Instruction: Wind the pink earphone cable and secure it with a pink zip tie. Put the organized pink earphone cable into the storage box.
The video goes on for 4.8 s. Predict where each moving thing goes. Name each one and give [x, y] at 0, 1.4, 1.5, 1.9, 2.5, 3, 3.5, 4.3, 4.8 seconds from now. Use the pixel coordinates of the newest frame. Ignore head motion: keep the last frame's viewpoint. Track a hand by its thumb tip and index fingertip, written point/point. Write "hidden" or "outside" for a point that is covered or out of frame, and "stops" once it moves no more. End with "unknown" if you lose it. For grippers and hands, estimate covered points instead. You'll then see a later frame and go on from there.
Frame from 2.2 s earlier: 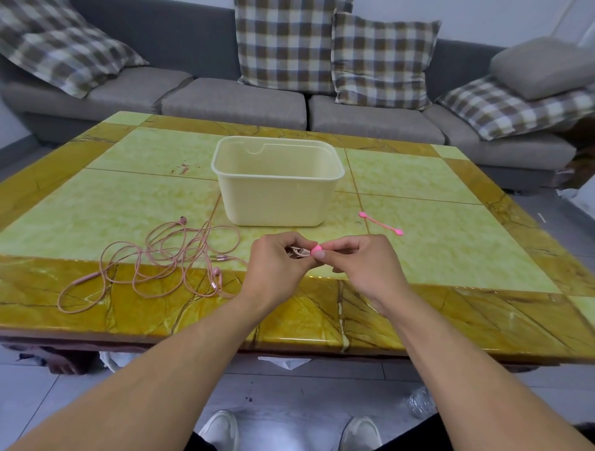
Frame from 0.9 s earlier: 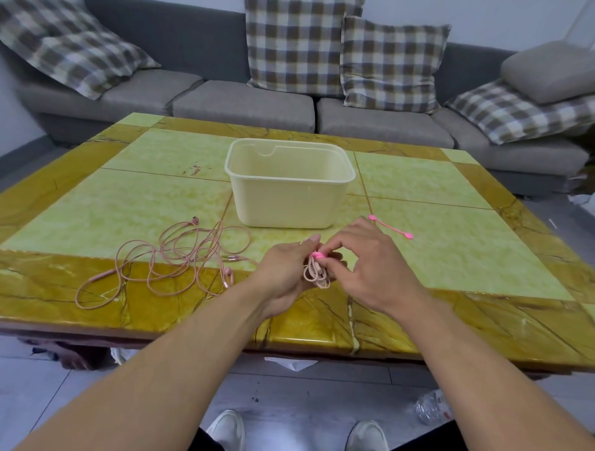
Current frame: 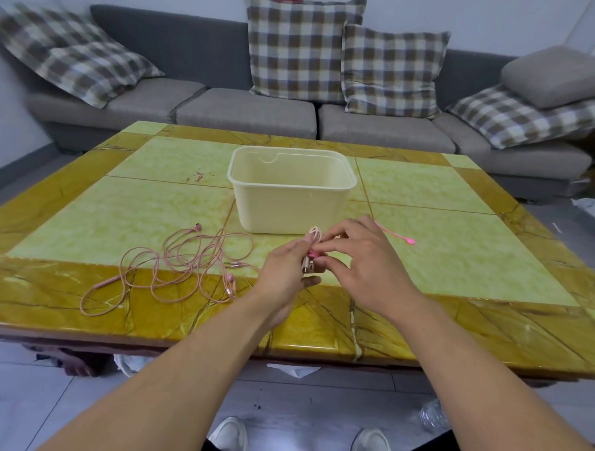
coiled pale pink earphones with pink tie: [311, 251] [316, 250] [319, 242] [319, 240] [310, 237] [313, 216] [305, 217] hidden hidden
cream plastic storage box: [292, 190] [292, 190] [292, 190] [292, 190] [293, 186] [291, 186] [298, 205] [291, 187] [273, 179]
long loose pink earphone cable: [179, 266] [179, 266] [179, 266] [179, 266] [179, 266] [179, 266] [179, 266] [179, 266] [203, 267]
left hand: [312, 234]/[327, 247] [331, 256]/[324, 247] [332, 252]/[321, 236] [323, 252]/[311, 217] [277, 190]/[285, 211] [270, 196]/[284, 209] [273, 254]/[281, 257] [254, 212]/[263, 207] [198, 254]/[180, 248]
right hand: [316, 256]/[313, 248] [333, 245]/[332, 243] [336, 240]/[336, 238] [330, 238]/[329, 234] [320, 230]/[323, 224] [323, 221]/[325, 208] [312, 216]/[307, 212] [303, 205]/[302, 199] [294, 202]/[290, 168]

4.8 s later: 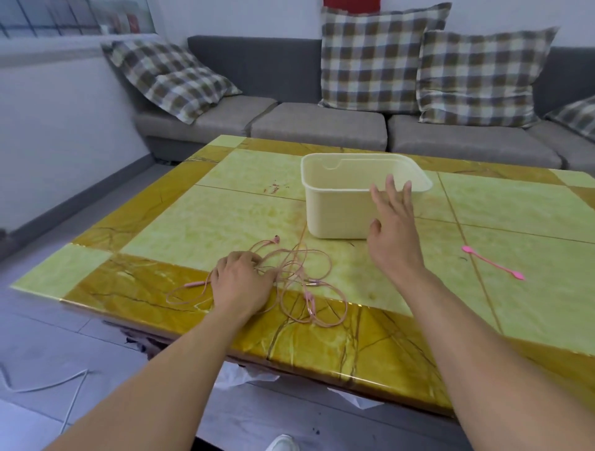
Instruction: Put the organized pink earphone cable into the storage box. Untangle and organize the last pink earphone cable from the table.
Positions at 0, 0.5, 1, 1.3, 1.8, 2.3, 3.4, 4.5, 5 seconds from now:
long loose pink earphone cable: [282, 282] [305, 298] [334, 301] [416, 316] [430, 327] [430, 342] [424, 338] [407, 317] [396, 319]
left hand: [277, 267]/[259, 259] [295, 276]/[288, 263] [430, 258]/[444, 287] [413, 240]/[403, 274] [332, 218]/[337, 242] [418, 283]/[419, 289] [400, 276]/[399, 286] [329, 240]/[342, 239] [324, 221]/[337, 227]
right hand: [380, 221]/[378, 184] [369, 282]/[362, 290] [435, 287]/[439, 273] [449, 283]/[456, 274] [449, 283]/[442, 279] [415, 284]/[412, 271] [417, 268]/[414, 272] [480, 240]/[472, 240] [398, 263]/[390, 263]

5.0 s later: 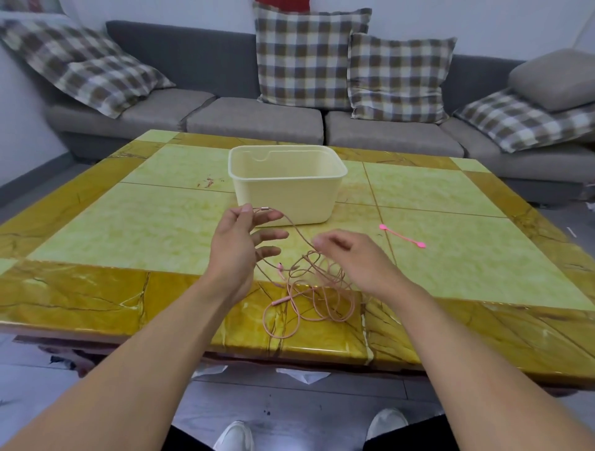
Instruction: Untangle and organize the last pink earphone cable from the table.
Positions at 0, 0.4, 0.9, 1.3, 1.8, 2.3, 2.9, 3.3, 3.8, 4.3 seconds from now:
long loose pink earphone cable: [309, 286] [319, 290] [327, 277] [317, 284] [330, 283] [310, 294] [317, 297] [329, 297] [341, 292] [323, 291]
left hand: [244, 207]/[257, 211] [194, 213]/[202, 214] [210, 211]/[221, 212] [259, 206]/[267, 216] [296, 233]/[298, 246] [284, 213]/[297, 203] [281, 242]/[271, 209] [321, 247]/[325, 280] [325, 255]/[349, 279] [302, 218]/[322, 210]
right hand: [312, 239]/[309, 241] [349, 224]/[341, 224] [365, 257]/[353, 246] [322, 280]/[321, 246] [355, 210]/[346, 223] [308, 281]/[290, 277] [313, 280]/[316, 294] [330, 246]/[330, 259] [362, 223]/[350, 230] [319, 269]/[313, 275]

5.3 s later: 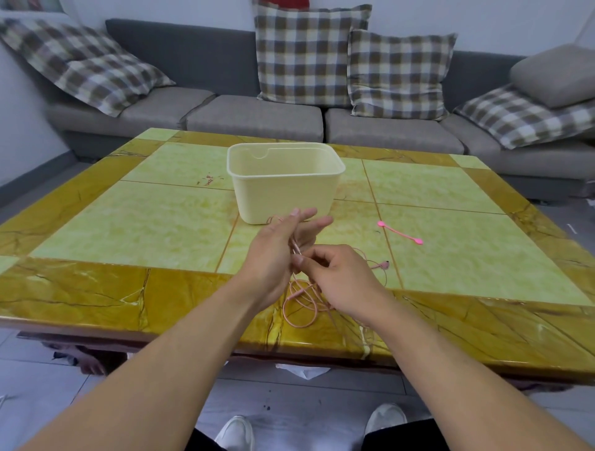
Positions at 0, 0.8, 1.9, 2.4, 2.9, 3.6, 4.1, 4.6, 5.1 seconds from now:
long loose pink earphone cable: [305, 292] [308, 291] [307, 293] [329, 288] [313, 296] [338, 298] [314, 297] [322, 274] [330, 288]
left hand: [293, 211]/[317, 211] [299, 223]/[310, 209] [290, 223]/[301, 208] [306, 215]/[307, 225] [289, 223]/[303, 210] [329, 245]/[345, 283] [279, 210]/[299, 202] [261, 233]/[282, 240] [267, 214]/[291, 231]
right hand: [294, 254]/[294, 272] [303, 258]/[310, 252] [303, 265]/[308, 279] [357, 228]/[345, 222] [314, 285]/[312, 287] [320, 244]/[319, 256] [317, 250]/[302, 254] [400, 211]/[383, 213] [359, 232]/[361, 250]

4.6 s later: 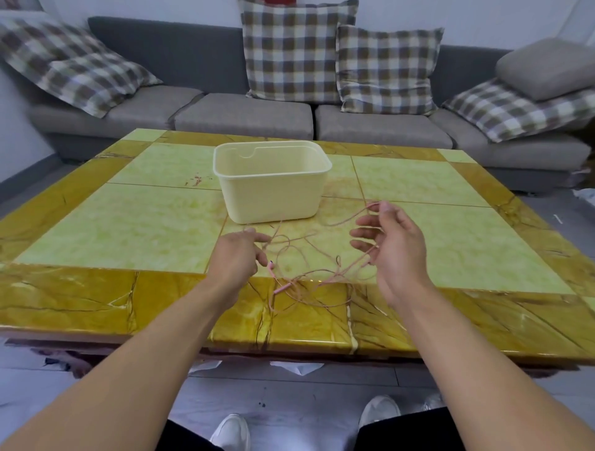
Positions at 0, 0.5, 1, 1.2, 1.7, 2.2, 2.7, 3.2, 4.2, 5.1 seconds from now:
long loose pink earphone cable: [309, 272] [317, 285] [317, 282] [302, 287] [288, 293] [281, 292] [284, 295] [332, 297] [332, 301] [306, 317]
left hand: [248, 233]/[269, 239] [253, 214]/[277, 231] [283, 236]/[292, 265] [263, 205]/[280, 219] [258, 254]/[264, 209] [243, 227]/[256, 221] [268, 231]/[275, 223] [319, 262]/[307, 298] [302, 258]/[280, 283] [285, 266]/[284, 223]
right hand: [384, 208]/[367, 210] [344, 229]/[348, 247] [329, 203]/[317, 204] [303, 235]/[291, 237] [284, 273]/[282, 280] [293, 296]/[296, 303] [292, 317]/[292, 320] [320, 256]/[314, 260] [329, 243]/[319, 234] [301, 302]/[310, 317]

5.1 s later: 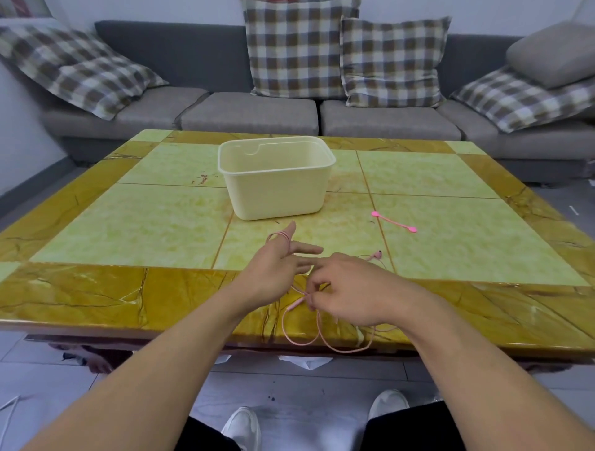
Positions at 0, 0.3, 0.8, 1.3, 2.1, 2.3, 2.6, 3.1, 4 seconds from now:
long loose pink earphone cable: [311, 311] [345, 295] [345, 295] [286, 275] [332, 296] [319, 292] [300, 280] [335, 284] [277, 276]
left hand: [290, 260]/[288, 218] [312, 242]/[306, 298] [313, 231]/[289, 256] [274, 246]/[271, 203] [314, 240]/[354, 248] [323, 265]/[352, 239] [286, 246]/[287, 203] [305, 233]/[326, 277] [262, 211]/[283, 218]
right hand: [305, 295]/[314, 310] [343, 230]/[340, 252] [353, 217]/[340, 218] [283, 280]/[275, 282] [309, 246]/[293, 250] [312, 259]/[297, 267] [283, 275]/[278, 285] [315, 234]/[317, 245] [278, 287]/[278, 297]

